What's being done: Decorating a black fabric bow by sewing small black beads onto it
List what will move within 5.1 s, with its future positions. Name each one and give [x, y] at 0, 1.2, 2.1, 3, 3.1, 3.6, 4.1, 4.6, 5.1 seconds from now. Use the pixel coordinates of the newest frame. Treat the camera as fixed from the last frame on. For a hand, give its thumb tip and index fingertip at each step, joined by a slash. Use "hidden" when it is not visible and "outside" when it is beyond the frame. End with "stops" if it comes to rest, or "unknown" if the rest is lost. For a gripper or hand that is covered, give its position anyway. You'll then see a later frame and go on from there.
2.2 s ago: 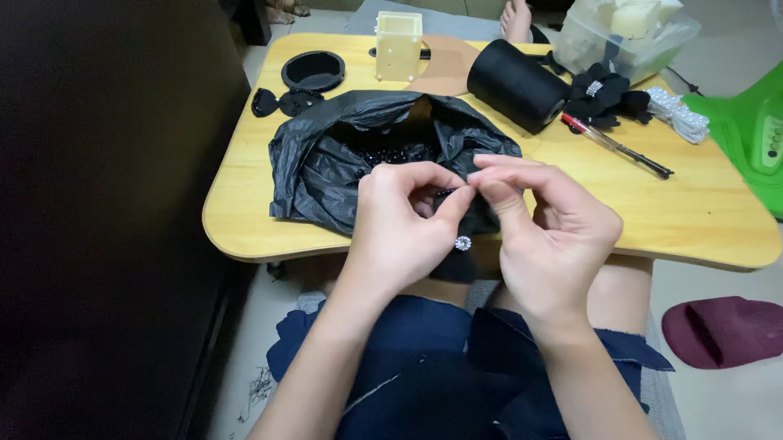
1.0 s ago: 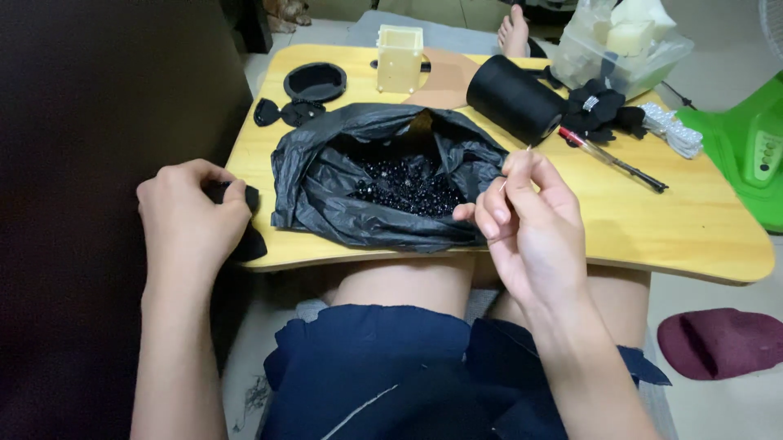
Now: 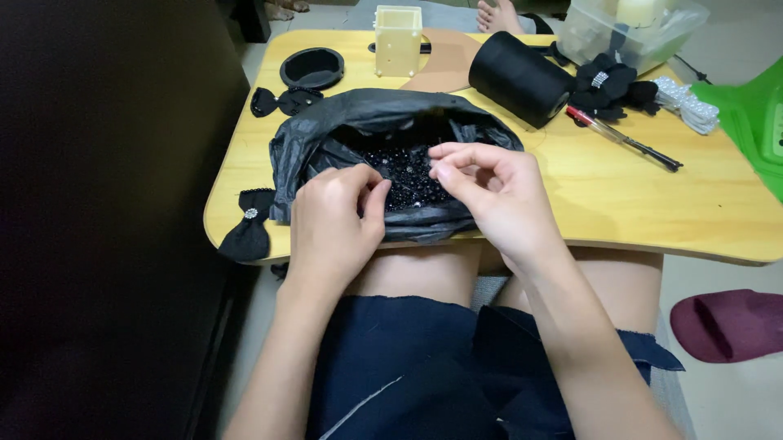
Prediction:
sewing needle with thread: [438, 149] [451, 161] [451, 162] [453, 163] [453, 163] [452, 164] [479, 153] [485, 151] [487, 152]
left hand: [380, 187]/[381, 195] [364, 186]/[368, 183] [365, 187]/[368, 186] [365, 187]/[371, 184] [366, 186]/[370, 185] [365, 187]/[370, 185] [367, 191]/[369, 191] [429, 179]/[419, 172] [391, 152]/[395, 145]
right hand: [436, 171]/[433, 171] [457, 176]/[455, 177] [455, 179]/[453, 179] [457, 180]/[453, 178] [457, 179]/[454, 178] [457, 181]/[455, 179] [480, 167]/[472, 169] stops

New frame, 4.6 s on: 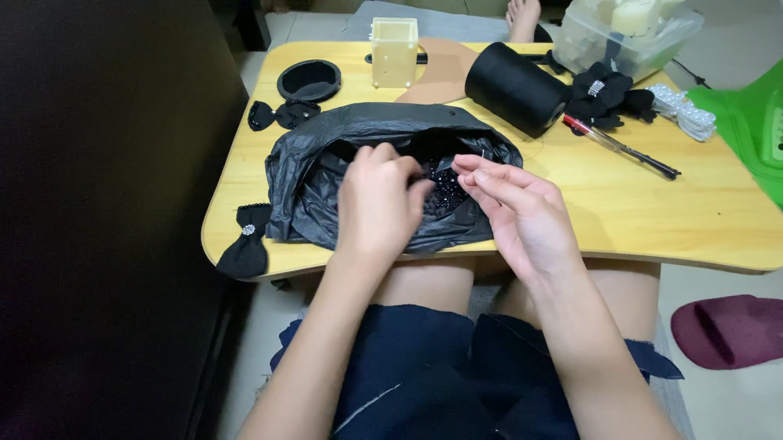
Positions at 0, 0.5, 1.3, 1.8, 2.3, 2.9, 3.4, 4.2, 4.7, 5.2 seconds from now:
sewing needle with thread: [481, 159] [483, 160] [481, 162] [479, 163] [480, 163] [476, 168] [467, 167] [418, 177] stops
left hand: [426, 187]/[416, 180] [388, 160]/[391, 153] [375, 152]/[381, 145] [362, 147]/[377, 144] [409, 189]/[404, 187] [410, 188]/[410, 190] [399, 169]/[406, 164] [414, 174]/[395, 160] [409, 172]/[392, 158] [410, 170]/[393, 157]
right hand: [479, 176]/[471, 180] [480, 176]/[471, 181] [479, 180]/[471, 183] [478, 182]/[470, 185] [479, 181]/[470, 184] [472, 182]/[468, 186] [467, 171]/[464, 171] [421, 189]/[419, 176] stops

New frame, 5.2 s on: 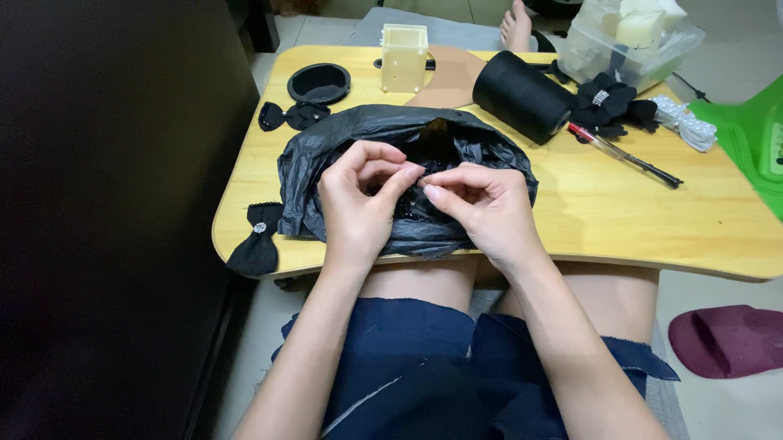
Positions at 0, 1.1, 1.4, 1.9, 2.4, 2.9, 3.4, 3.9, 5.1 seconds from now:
left hand: [418, 172]/[402, 159] [417, 173]/[405, 156] [421, 177]/[408, 154] [418, 170]/[412, 150] [415, 171]/[417, 151] [414, 177]/[419, 152] [412, 173]/[417, 151] [420, 175]/[415, 146] [429, 183]/[411, 144]

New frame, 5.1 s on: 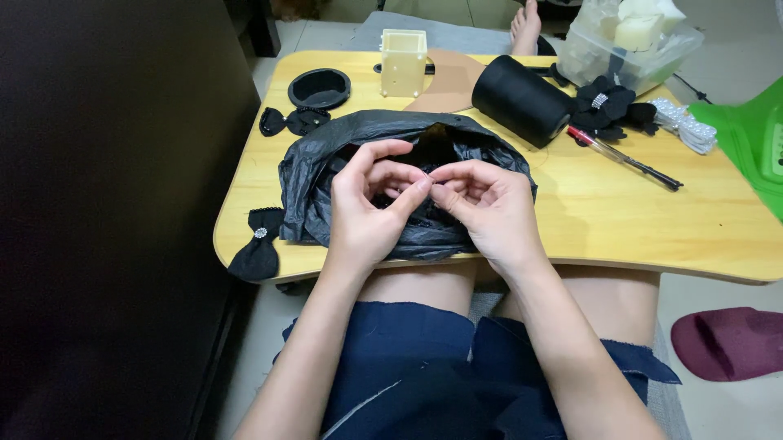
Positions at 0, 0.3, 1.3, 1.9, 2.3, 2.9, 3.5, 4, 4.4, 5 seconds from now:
sewing needle with thread: [431, 180] [431, 181] [425, 156] [414, 140] [411, 141] [437, 130] [415, 142] [427, 138] [473, 134] [504, 137]
left hand: [428, 186]/[410, 147] [428, 185]/[411, 152] [389, 170]/[400, 158] [401, 167]/[402, 174] [402, 177]/[411, 171] [399, 179]/[407, 167] [401, 177]/[408, 171] [406, 174]/[404, 171] [406, 173]/[414, 163] [399, 163]/[421, 106]
right hand: [431, 186]/[432, 173] [429, 188]/[434, 170] [430, 164]/[429, 161] [425, 144]/[425, 147] [419, 144]/[416, 148] [445, 134]/[448, 138] [427, 148]/[425, 152] [436, 136]/[431, 141] [481, 138]/[476, 138] [513, 146]/[510, 142]

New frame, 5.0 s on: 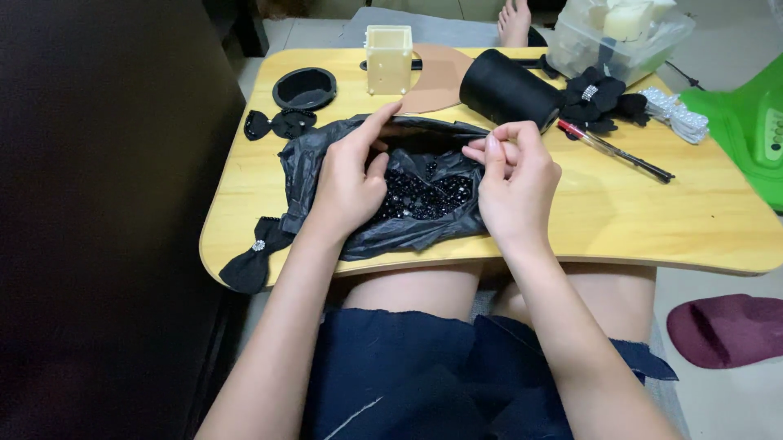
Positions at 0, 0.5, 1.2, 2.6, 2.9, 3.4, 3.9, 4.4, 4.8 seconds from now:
sewing needle with thread: [487, 132] [451, 146] [476, 135] [483, 139] [486, 139] [470, 139] [472, 138] [410, 161] [401, 163]
black plastic bag of beads: [398, 185] [412, 180] [408, 172] [415, 177] [418, 171] [407, 180] [402, 184] stops
large spool of black thread: [510, 93] [508, 91] [496, 100] stops
left hand: [383, 162]/[401, 104] [420, 146]/[428, 107] [443, 161]/[443, 106] [442, 165]/[456, 123] [447, 143]/[458, 104] [443, 139]/[436, 115] [416, 139]/[426, 121] [386, 166]/[384, 157] [393, 167]/[384, 159]
right hand: [496, 141]/[493, 137] [462, 153]/[459, 159] [485, 144]/[480, 145] [493, 145]/[483, 155] [495, 146]/[483, 154] [479, 143]/[472, 150] [488, 140]/[472, 147] [426, 166]/[417, 170] [415, 166]/[410, 168]

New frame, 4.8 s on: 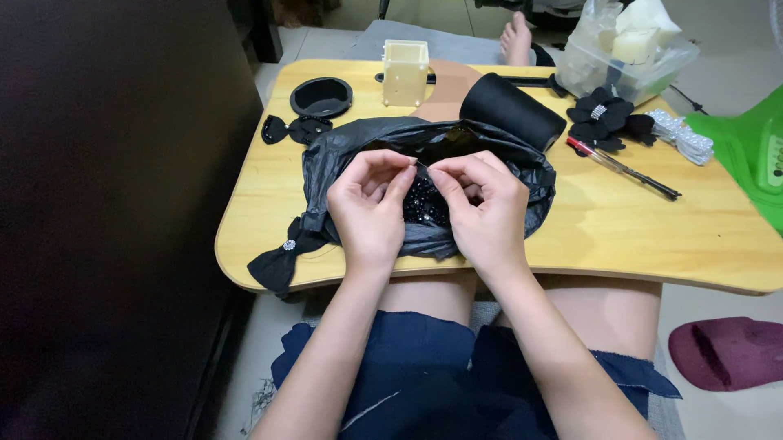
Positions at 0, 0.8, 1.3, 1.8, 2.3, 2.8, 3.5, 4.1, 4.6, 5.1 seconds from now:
sewing needle with thread: [423, 165] [418, 174] [418, 173] [420, 172] [422, 173] [426, 172] [429, 163] [501, 148] [515, 146] [527, 116]
small black bead: [414, 163] [414, 164] [414, 165] [417, 166] [418, 167] [424, 167] [429, 169] hidden hidden hidden
left hand: [415, 169]/[406, 160] [410, 164]/[394, 156] [406, 161]/[396, 154] [406, 162]/[402, 156] [416, 168]/[406, 155] [421, 171]/[408, 151] [417, 171]/[419, 157] [425, 172]/[419, 168] [393, 160]/[421, 133] [426, 146]/[435, 139]
right hand: [437, 168]/[432, 170] [427, 176]/[421, 178] [428, 177]/[421, 179] [428, 177]/[423, 179] [428, 177]/[422, 177] [431, 176]/[430, 172] [441, 169]/[434, 165] [503, 157]/[500, 152] [516, 158]/[516, 153] [533, 130]/[528, 123]

